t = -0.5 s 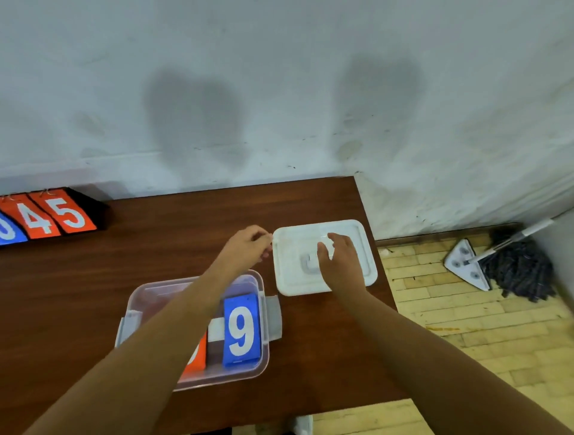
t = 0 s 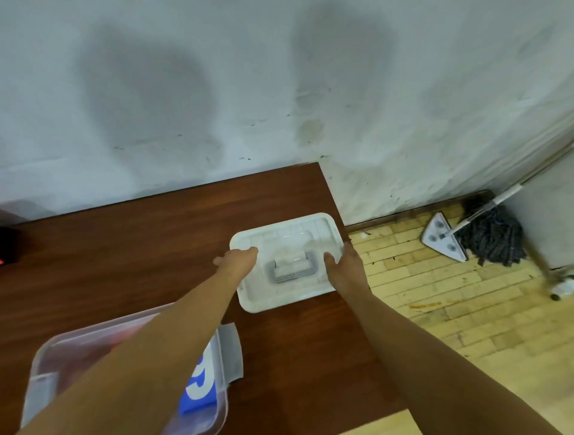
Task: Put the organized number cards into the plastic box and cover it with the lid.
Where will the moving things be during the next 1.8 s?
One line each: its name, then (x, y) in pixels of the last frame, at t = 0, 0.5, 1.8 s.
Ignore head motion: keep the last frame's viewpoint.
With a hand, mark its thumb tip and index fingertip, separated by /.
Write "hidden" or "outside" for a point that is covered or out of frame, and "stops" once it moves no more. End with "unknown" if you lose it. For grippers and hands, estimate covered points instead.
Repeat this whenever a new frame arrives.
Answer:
white plastic lid with grey handle: (289, 262) (264, 223) (122, 395)
left hand: (253, 248)/(236, 256) (202, 215)/(193, 200) (37, 415)/(21, 388)
right hand: (326, 252)/(343, 246) (332, 226)/(329, 229) (207, 368)/(226, 345)

